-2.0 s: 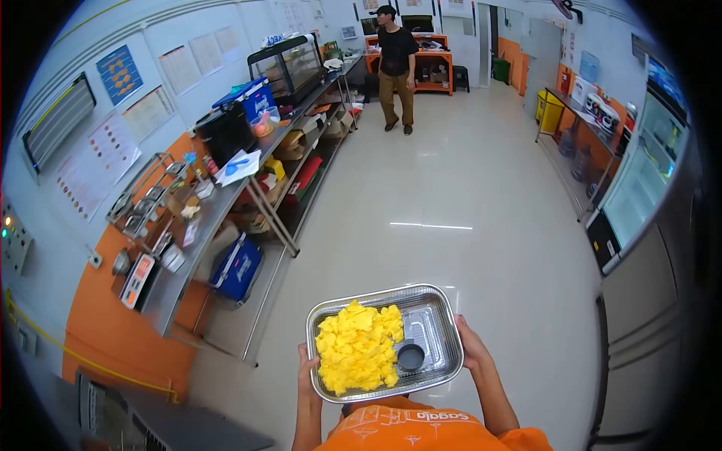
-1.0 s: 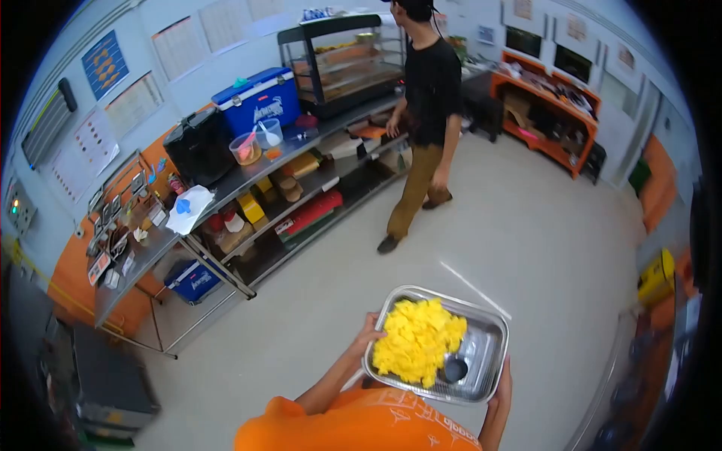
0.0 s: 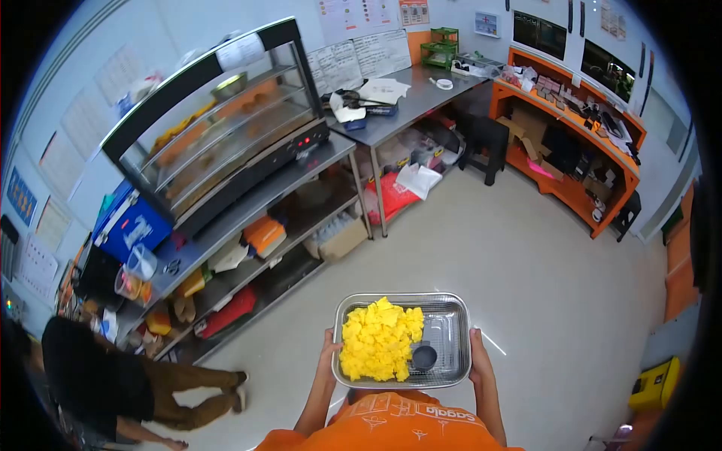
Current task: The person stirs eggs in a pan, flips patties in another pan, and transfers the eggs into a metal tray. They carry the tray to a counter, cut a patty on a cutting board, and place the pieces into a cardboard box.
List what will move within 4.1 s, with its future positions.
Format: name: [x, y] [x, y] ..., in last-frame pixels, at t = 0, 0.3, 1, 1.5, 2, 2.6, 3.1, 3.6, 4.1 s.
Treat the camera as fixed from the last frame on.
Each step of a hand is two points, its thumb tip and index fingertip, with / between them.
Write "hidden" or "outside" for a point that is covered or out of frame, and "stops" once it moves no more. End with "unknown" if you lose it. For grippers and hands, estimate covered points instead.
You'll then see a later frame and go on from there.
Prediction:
metal tray of scrambled eggs: [402, 341] [453, 224] [440, 108] [428, 87] [420, 84] [417, 76] stops
black tongs: [367, 103] [367, 103] [367, 103] [367, 103] [367, 103] [367, 103] [365, 109] [394, 65] [393, 84]
left hand: [342, 342]/[341, 329] [408, 224]/[405, 219] [422, 112]/[419, 116] [422, 92]/[423, 102] [421, 88]/[424, 96] [412, 83]/[412, 83] [387, 114]/[383, 117] [384, 113]/[383, 120] [372, 124]/[376, 128]
right hand: [474, 330]/[464, 330] [513, 228]/[502, 228] [463, 99]/[460, 105] [431, 75]/[432, 79] [418, 71]/[419, 76] [393, 59]/[389, 56] [378, 108]/[366, 102] [401, 61]/[406, 68] [396, 82]/[401, 85]

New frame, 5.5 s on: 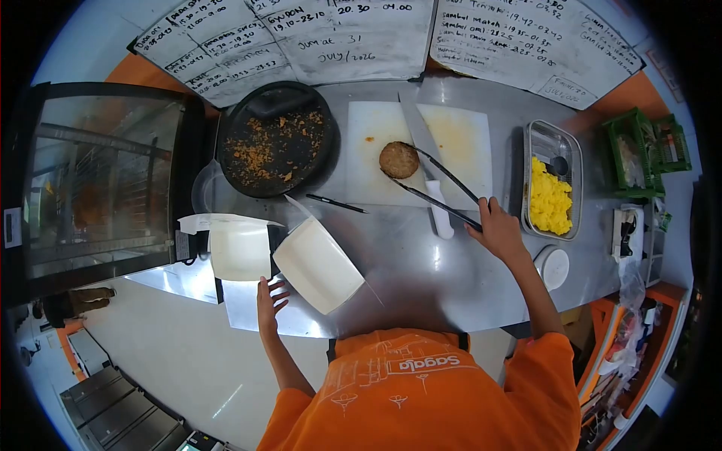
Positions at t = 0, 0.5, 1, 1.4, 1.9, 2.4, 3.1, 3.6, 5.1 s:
black tongs: [442, 192] [437, 182] [264, 150] [285, 144] stops
white-handled knife: [426, 166] [426, 166] [426, 166] [431, 160] [420, 153] [416, 166] [413, 160] [410, 161] [406, 177]
cardboard takeaway box: [240, 249] [238, 247] [241, 247] [241, 248] [268, 190] stops
left hand: [262, 278]/[271, 279] [264, 270]/[270, 273] [258, 269]/[278, 276] [275, 275]/[284, 291] [396, 86]/[395, 82] [424, 103]/[420, 92] [416, 98]/[412, 89] [413, 100]/[411, 91] [413, 118]/[413, 110]
right hand: [470, 227]/[485, 206] [468, 217]/[485, 191] [282, 168]/[284, 125] [432, 202]/[447, 183] [431, 194]/[441, 196] [424, 197]/[434, 201] [421, 194]/[433, 197] [417, 195]/[429, 198] [411, 202]/[423, 203]

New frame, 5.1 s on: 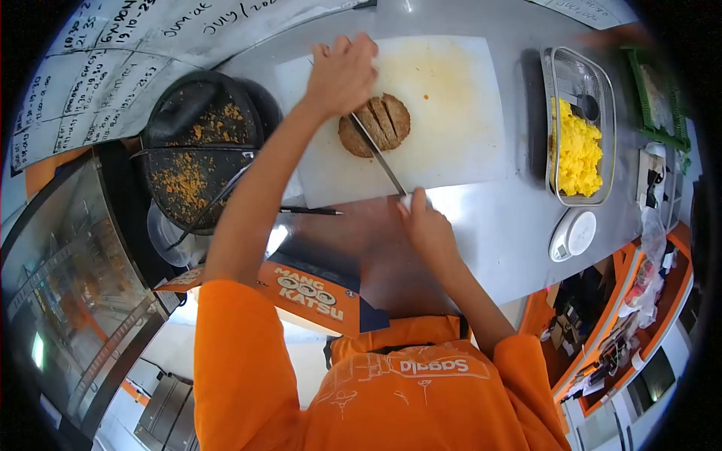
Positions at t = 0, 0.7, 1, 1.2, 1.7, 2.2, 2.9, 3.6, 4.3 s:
black tongs: [206, 175] [206, 175] [206, 175] [206, 175] [206, 175] [206, 175] [206, 175] [188, 186] [461, 201]
white-handled knife: [382, 162] [392, 149] [391, 150] [390, 147] [410, 138] [402, 146] [466, 125] [465, 136] [465, 136]
cardboard takeaway box: [310, 300] [310, 300] [310, 300] [310, 300] [310, 300] [310, 300] [310, 300] [303, 313] [294, 301]
cardboard takeaway box: [186, 289] [186, 289] [186, 289] [186, 289] [186, 289] [186, 289] [186, 289] [186, 289] [224, 345]
left hand: [373, 67]/[371, 54] [386, 47]/[384, 32] [382, 57]/[381, 43] [386, 64]/[387, 50] [418, 40]/[417, 22] [401, 53]/[401, 42] [149, 361]/[90, 373] [285, 332]/[268, 320] [256, 311]/[232, 302]
right hand: [396, 197]/[413, 192] [409, 198]/[425, 199] [405, 198]/[420, 198] [404, 204]/[419, 205] [419, 196]/[435, 198] [413, 200]/[430, 202] [472, 187]/[491, 171] [235, 215]/[216, 157] [469, 248]/[490, 247]

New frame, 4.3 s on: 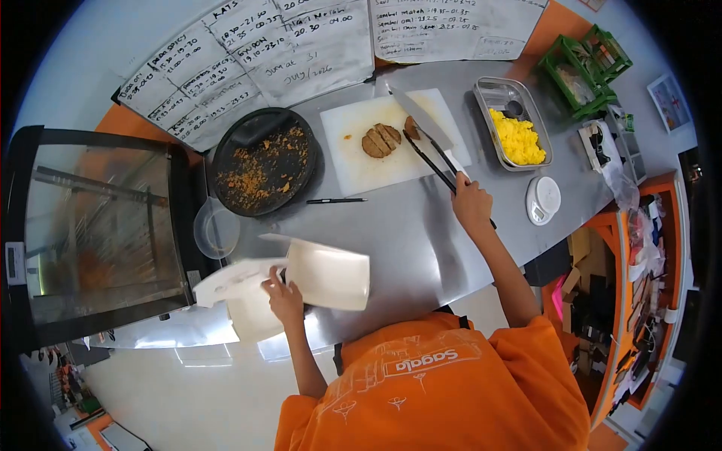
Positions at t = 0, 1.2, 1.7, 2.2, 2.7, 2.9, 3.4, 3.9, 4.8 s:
black tongs: [440, 165] [457, 155] [453, 149] [429, 191] [422, 219] [401, 228] [408, 169] [412, 163] [407, 176]
cardboard takeaway box: [327, 274] [336, 230] stops
cardboard takeaway box: [255, 307] [282, 309] [289, 310] [293, 315] [292, 323] [294, 318] [300, 308] stops
brown patty slice: [412, 127] [416, 137] [416, 129] [363, 176] [355, 191] [352, 209] [344, 216] stops
left hand: [291, 284]/[272, 267] [318, 272]/[305, 251] [321, 271]/[306, 252] [323, 267]/[315, 264] [315, 277]/[312, 272] [321, 276]/[317, 271] stops
right hand: [455, 193]/[467, 184] [479, 182]/[486, 160] [487, 169]/[488, 158] [475, 212]/[477, 197] [463, 253]/[470, 236] [429, 250]/[433, 232] [427, 202]/[442, 183] [440, 195]/[445, 181] [434, 204]/[445, 180]

